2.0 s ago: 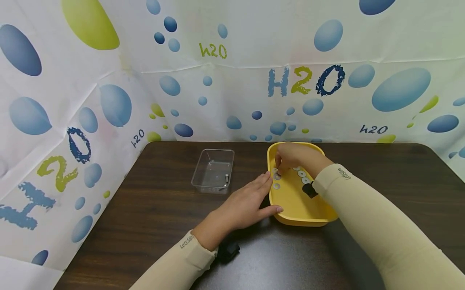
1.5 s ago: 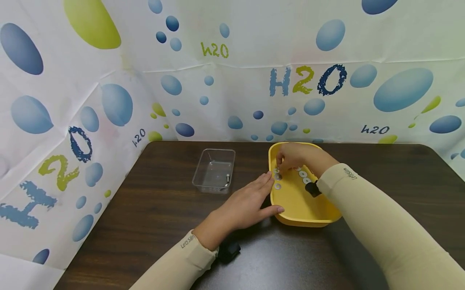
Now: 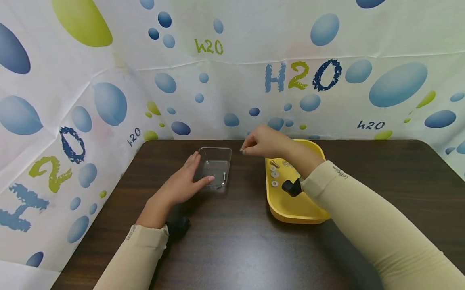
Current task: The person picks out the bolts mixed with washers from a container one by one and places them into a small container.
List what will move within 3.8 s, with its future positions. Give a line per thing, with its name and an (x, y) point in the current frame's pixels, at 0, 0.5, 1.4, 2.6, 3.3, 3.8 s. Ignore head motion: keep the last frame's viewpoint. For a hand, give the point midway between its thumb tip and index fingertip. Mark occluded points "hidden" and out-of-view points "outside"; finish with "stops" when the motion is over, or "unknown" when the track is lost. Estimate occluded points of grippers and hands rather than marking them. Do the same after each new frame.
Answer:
small silver bolt: (242, 151) (216, 171) (215, 182) hidden (222, 175) (222, 175)
right hand: (238, 153) (211, 173) (211, 182) (212, 183) (216, 169) (244, 150)

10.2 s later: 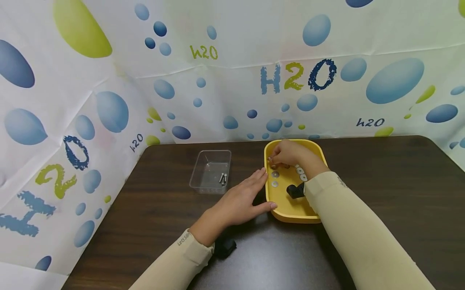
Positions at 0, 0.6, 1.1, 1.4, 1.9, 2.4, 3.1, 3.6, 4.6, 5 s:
small silver bolt: (271, 160) (270, 156) (270, 155) (270, 153) (270, 150) (270, 148) (259, 141) (245, 142) (214, 168) (211, 179)
right hand: (266, 164) (266, 162) (265, 160) (264, 158) (265, 153) (264, 150) (253, 143) (240, 146) (210, 172) (207, 181)

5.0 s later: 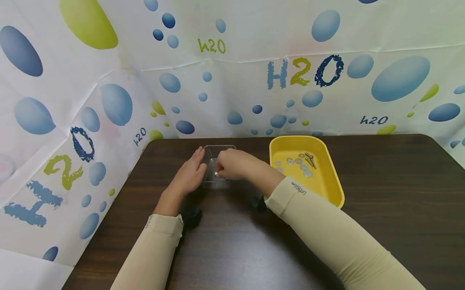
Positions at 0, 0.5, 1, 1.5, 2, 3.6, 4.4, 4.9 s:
small silver bolt: (310, 156) (310, 156) (310, 156) (310, 156) hidden hidden (296, 162) (287, 163)
left hand: (199, 155) (199, 155) (199, 155) (199, 155) (216, 154) (271, 188) (271, 188) unknown
right hand: (213, 176) (214, 178) (215, 178) (218, 167) (243, 145) (298, 158) (292, 160) (281, 163)

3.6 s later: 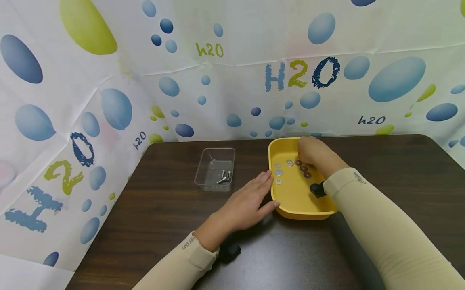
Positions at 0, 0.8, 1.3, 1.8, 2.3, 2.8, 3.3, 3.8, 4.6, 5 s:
small silver bolt: hidden (295, 163) (286, 164) (289, 166) (283, 162) (276, 155) (266, 150) (241, 152) (211, 173) (209, 179)
right hand: (297, 159) (291, 162) (280, 164) (284, 169) (278, 164) (272, 159) (261, 154) (237, 156) (209, 176) (207, 181)

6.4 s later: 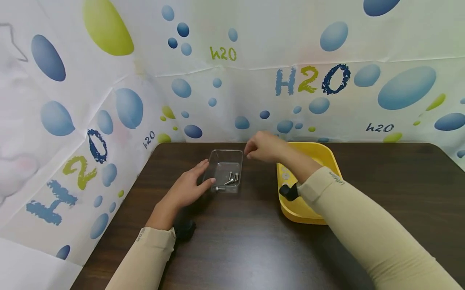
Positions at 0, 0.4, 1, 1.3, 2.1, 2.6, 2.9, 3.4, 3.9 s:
small silver bolt: (315, 166) (315, 166) hidden hidden (300, 166) (298, 165) (297, 167) (288, 165) (286, 161)
left hand: (207, 170) (219, 168) (267, 181) (279, 187) (278, 187) unknown
right hand: (241, 156) (297, 148) (306, 164) (303, 168) (293, 169) (291, 166) (293, 168) (282, 166) (280, 161)

